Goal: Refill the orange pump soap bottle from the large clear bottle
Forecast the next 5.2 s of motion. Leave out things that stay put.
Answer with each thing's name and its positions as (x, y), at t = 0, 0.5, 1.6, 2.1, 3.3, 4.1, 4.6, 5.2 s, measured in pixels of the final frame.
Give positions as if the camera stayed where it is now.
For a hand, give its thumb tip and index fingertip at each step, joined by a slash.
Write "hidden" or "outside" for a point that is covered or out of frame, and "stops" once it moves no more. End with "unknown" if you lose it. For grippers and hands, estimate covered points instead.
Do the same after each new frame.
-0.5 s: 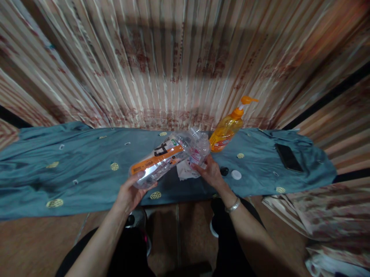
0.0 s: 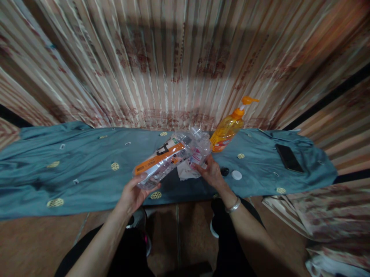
large clear bottle with silver and orange label: (165, 159) (164, 160) (166, 159) (168, 159) (171, 162) (162, 157) (158, 155) (153, 155)
left hand: (148, 173)/(148, 159) (151, 175)/(149, 159) (161, 181)/(138, 160) (159, 182)/(145, 163) (152, 173)/(154, 169) (144, 170)/(142, 159) (139, 169)/(134, 154) (134, 168)/(130, 153)

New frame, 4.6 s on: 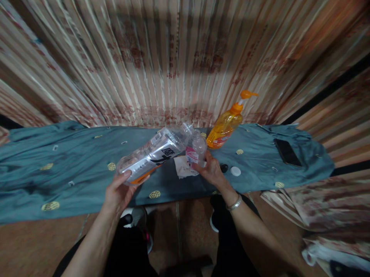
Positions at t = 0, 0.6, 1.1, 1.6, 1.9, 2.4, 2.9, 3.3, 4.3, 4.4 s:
large clear bottle with silver and orange label: (155, 154) (150, 154) (149, 155) (147, 155) (151, 153) (152, 151) (154, 152) (155, 153) (158, 153) (159, 152)
left hand: (135, 169)/(130, 154) (130, 169)/(125, 153) (130, 168)/(126, 152) (126, 169)/(119, 154) (129, 167)/(122, 152) (136, 162)/(125, 152) (137, 162)/(129, 152) (137, 162)/(133, 151) (143, 168)/(135, 152) (144, 169)/(136, 152)
right hand: (192, 164)/(198, 157) (194, 163)/(198, 156) (193, 164)/(197, 155) (194, 164)/(197, 154) (190, 162)/(198, 147) (192, 160)/(198, 150) stops

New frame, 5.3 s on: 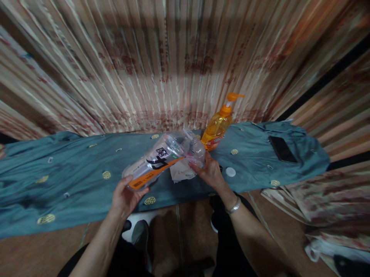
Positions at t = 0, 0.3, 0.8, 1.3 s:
left hand: (137, 175)/(138, 160) (134, 172)/(138, 159) (138, 179)/(139, 161) (133, 173)/(137, 168)

